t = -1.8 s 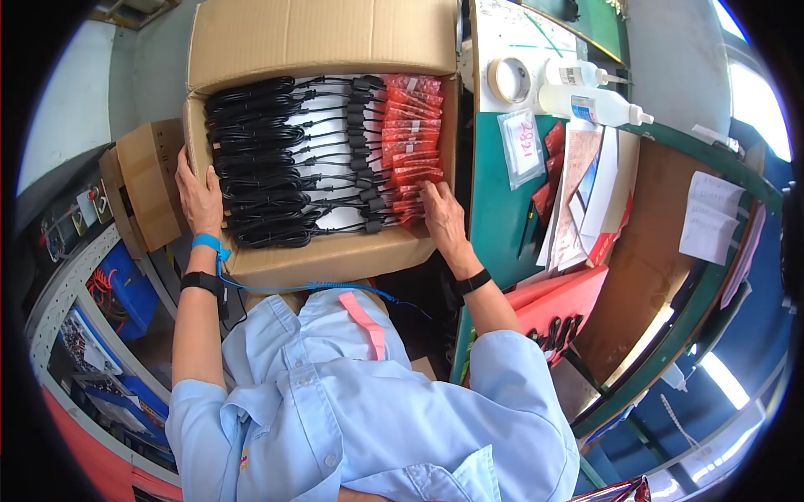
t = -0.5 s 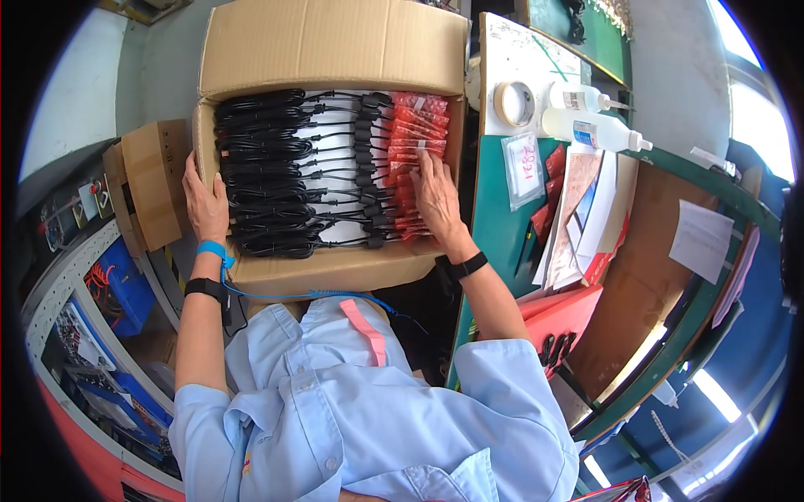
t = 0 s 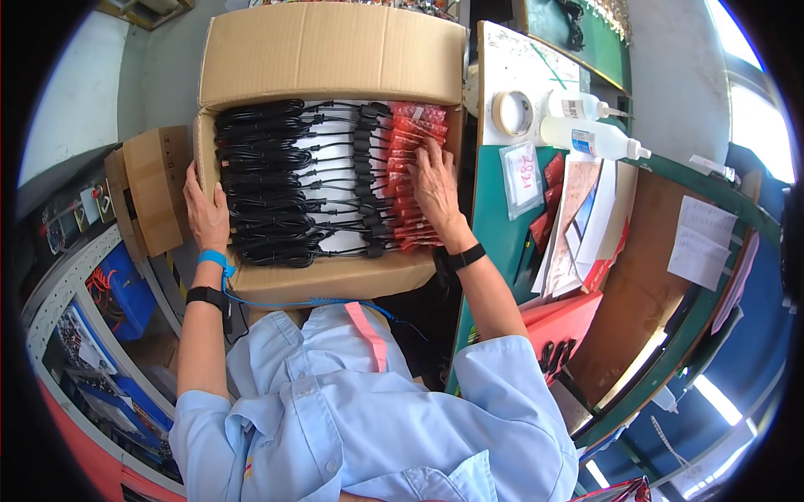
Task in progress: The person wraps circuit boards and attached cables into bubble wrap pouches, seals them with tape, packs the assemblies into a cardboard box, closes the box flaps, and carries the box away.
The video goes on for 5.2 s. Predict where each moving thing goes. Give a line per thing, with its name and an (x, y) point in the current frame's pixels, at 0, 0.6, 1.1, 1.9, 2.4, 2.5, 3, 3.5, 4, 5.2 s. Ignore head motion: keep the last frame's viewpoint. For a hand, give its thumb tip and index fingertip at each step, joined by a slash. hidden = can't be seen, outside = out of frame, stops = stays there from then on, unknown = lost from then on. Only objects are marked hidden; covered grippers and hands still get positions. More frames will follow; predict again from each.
cardboard box of cables and red pouches: (330, 171) (332, 164) (328, 163) (178, 237) (237, 200) (235, 201) (239, 198) (284, 192) (324, 188) (281, 246)
left hand: (214, 184)/(193, 160) (213, 185)/(191, 161) (213, 185)/(191, 162) (161, 288)/(172, 271) (256, 302)/(250, 272) (252, 301)/(250, 272) (251, 299)/(252, 274) (241, 286)/(245, 293) (242, 269)/(254, 281) (144, 294)/(141, 267)
right hand: (416, 166)/(422, 145) (420, 130)/(425, 118) (411, 128)/(428, 109) (261, 290)/(266, 265) (279, 249)/(291, 221) (252, 235)/(260, 204) unknown

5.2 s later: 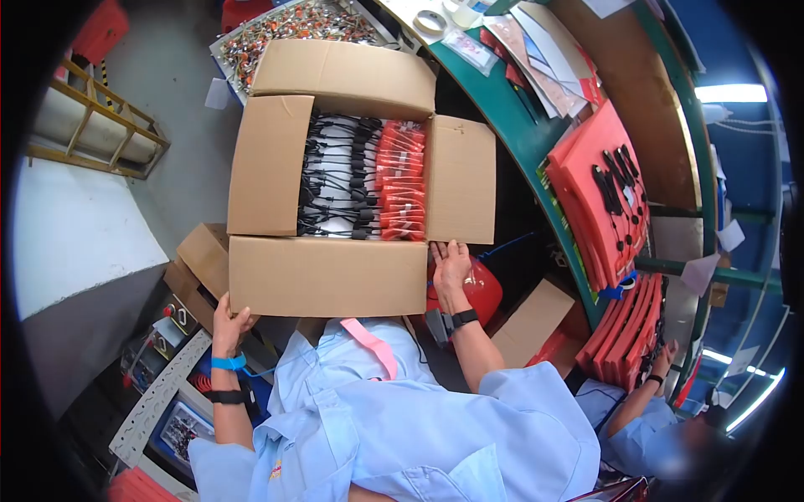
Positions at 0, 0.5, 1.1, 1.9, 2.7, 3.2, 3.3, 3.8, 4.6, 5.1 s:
cardboard box of cables and red pouches: (352, 179) (351, 180) (347, 183) (330, 168) (339, 163) (323, 161) (319, 160) (322, 185) (333, 190) (322, 206)
left hand: (248, 307)/(237, 288) (243, 308)/(239, 301) (225, 303)/(222, 293) (247, 238)/(228, 233) (234, 227)/(219, 212) (269, 230)/(259, 253) (272, 233)/(258, 255) (273, 227)/(236, 232) (261, 240)/(274, 241) (280, 260)/(293, 257)
right hand: (454, 239)/(452, 234) (453, 236)/(450, 234) (398, 233)/(409, 209) (542, 234)/(543, 228) (451, 129)/(446, 128) (409, 105)/(409, 95) (417, 93)/(412, 86) (403, 114)/(418, 109) (411, 97)/(418, 113) (373, 88)/(376, 100)

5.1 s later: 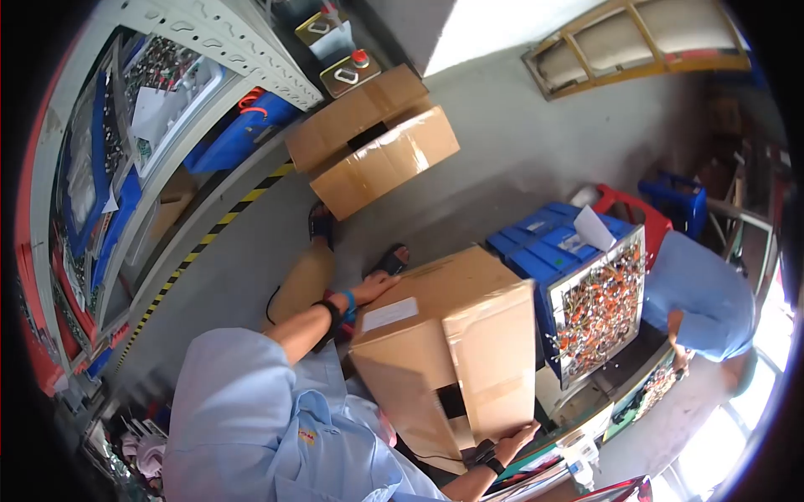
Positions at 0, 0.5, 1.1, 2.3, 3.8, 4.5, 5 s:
cardboard box of cables and red pouches: (446, 351) (385, 256) (356, 135) (373, 117) hidden hidden hidden
left hand: (394, 279)/(391, 280) (313, 283)/(330, 285) (303, 216)/(318, 213) (334, 114)/(317, 104) (697, 100)/(689, 95) (738, 121)/(733, 118) (723, 81)/(718, 76)
right hand: (538, 421)/(527, 413) (541, 184)/(529, 182) (402, 28)/(405, 27) (471, 377)/(475, 370) (737, 133)/(737, 129) (752, 144)/(752, 144) (754, 121)/(753, 119)

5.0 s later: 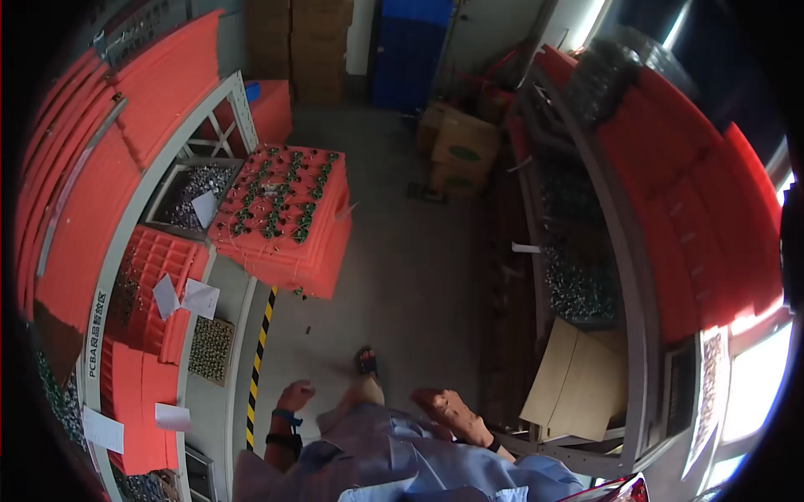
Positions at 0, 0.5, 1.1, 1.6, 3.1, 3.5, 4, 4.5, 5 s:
left hand: (314, 385)/(306, 374) (395, 220)/(390, 215) (376, 157)/(371, 159) (354, 137)/(349, 143) (340, 136)/(331, 143) (340, 135)/(331, 144) (340, 176)/(333, 179) (375, 87)/(372, 91) (393, 77)/(396, 82)
right hand: (419, 397)/(415, 391) (430, 237)/(428, 233) (438, 133)/(437, 132) (395, 97)/(394, 97) (374, 111)/(373, 112) (376, 116)/(374, 117) (369, 104)/(368, 105) (361, 80)/(358, 84) (393, 72)/(393, 76)

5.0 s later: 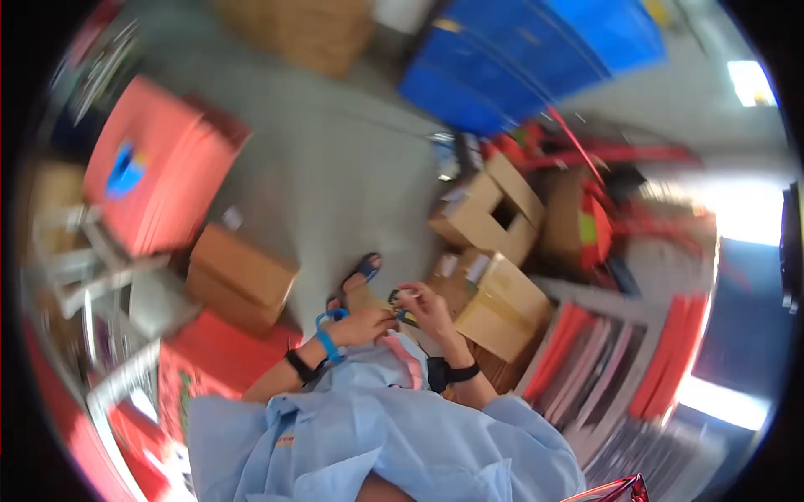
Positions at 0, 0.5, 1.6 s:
left hand: (394, 325)/(396, 330) (448, 282)/(438, 284) (448, 381)/(445, 380)
right hand: (405, 294)/(401, 290) (470, 269)/(469, 273) (423, 425)/(421, 420)

